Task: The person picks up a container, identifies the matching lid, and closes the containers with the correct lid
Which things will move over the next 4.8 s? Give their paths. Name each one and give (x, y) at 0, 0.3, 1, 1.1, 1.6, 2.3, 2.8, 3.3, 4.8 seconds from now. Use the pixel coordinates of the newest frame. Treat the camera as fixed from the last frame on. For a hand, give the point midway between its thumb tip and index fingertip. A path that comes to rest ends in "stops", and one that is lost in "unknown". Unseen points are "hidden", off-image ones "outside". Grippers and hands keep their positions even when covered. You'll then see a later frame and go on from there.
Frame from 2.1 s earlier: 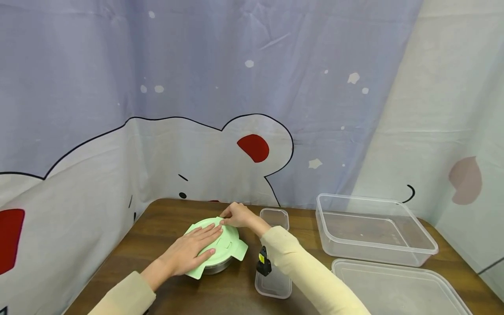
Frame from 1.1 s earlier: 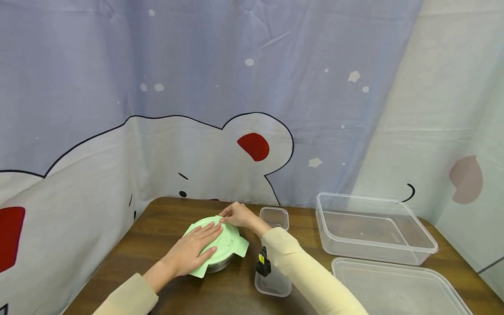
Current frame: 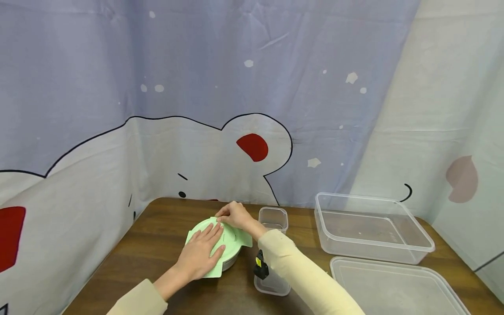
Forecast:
right hand: (217, 217) (217, 217) (220, 213) (222, 211) (234, 216) (233, 224) stops

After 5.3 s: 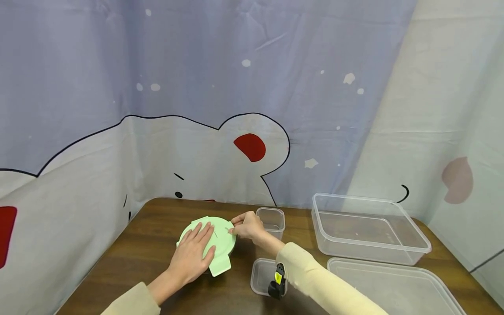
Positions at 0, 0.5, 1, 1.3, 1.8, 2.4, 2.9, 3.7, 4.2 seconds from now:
right hand: (230, 227) (231, 227) (229, 227) (229, 227) (228, 227) (228, 226) (229, 226) (226, 223) (218, 247)

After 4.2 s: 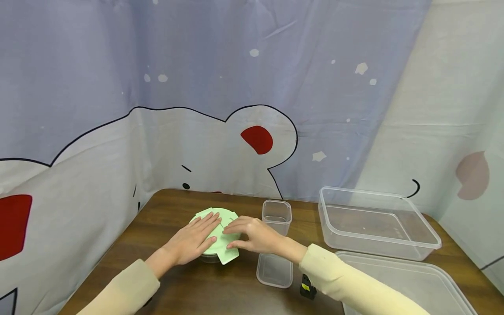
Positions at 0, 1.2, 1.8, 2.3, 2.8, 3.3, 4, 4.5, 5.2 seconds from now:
round container with green clip lid: (214, 234) (216, 234) (217, 233) (216, 233) (215, 233) (211, 232) (202, 229) (198, 228) (197, 228)
right hand: (225, 239) (222, 252) (222, 253) (222, 252) (221, 251) (220, 247) (215, 240) (214, 239) (228, 238)

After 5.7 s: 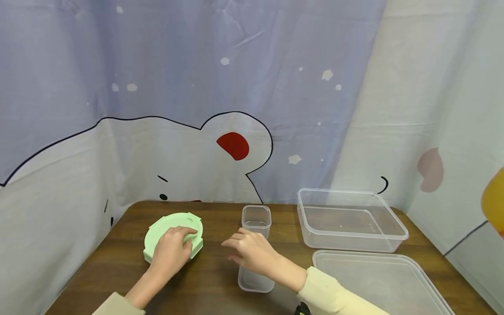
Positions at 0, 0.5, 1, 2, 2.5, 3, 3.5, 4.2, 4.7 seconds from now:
small clear square lid: (256, 276) (256, 276) (256, 276) (257, 275) (258, 275) (260, 271) (262, 267) (261, 247) (265, 231)
left hand: (193, 235) (227, 247) (241, 257) (242, 261) (243, 264) (244, 258) (246, 254) (246, 236) (250, 223)
right hand: (227, 249) (246, 250) (263, 252) (268, 259) (270, 258) (270, 252) (270, 246) (273, 237) (278, 223)

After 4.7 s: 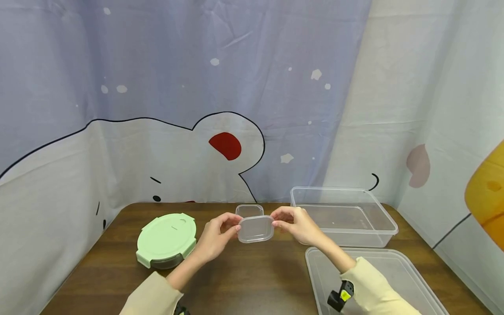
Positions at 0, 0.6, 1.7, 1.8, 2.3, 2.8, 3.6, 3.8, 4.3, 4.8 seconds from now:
small clear square lid: (256, 229) (253, 209) (251, 206) (251, 207) (250, 209) (249, 212) stops
left hand: (242, 222) (238, 207) (240, 211) (240, 212) (239, 214) (234, 214) (234, 217) (237, 221) (246, 223) (246, 223)
right hand: (271, 221) (267, 207) (262, 208) (262, 209) (263, 212) (265, 216) (263, 212) (258, 206) (244, 208) (242, 211)

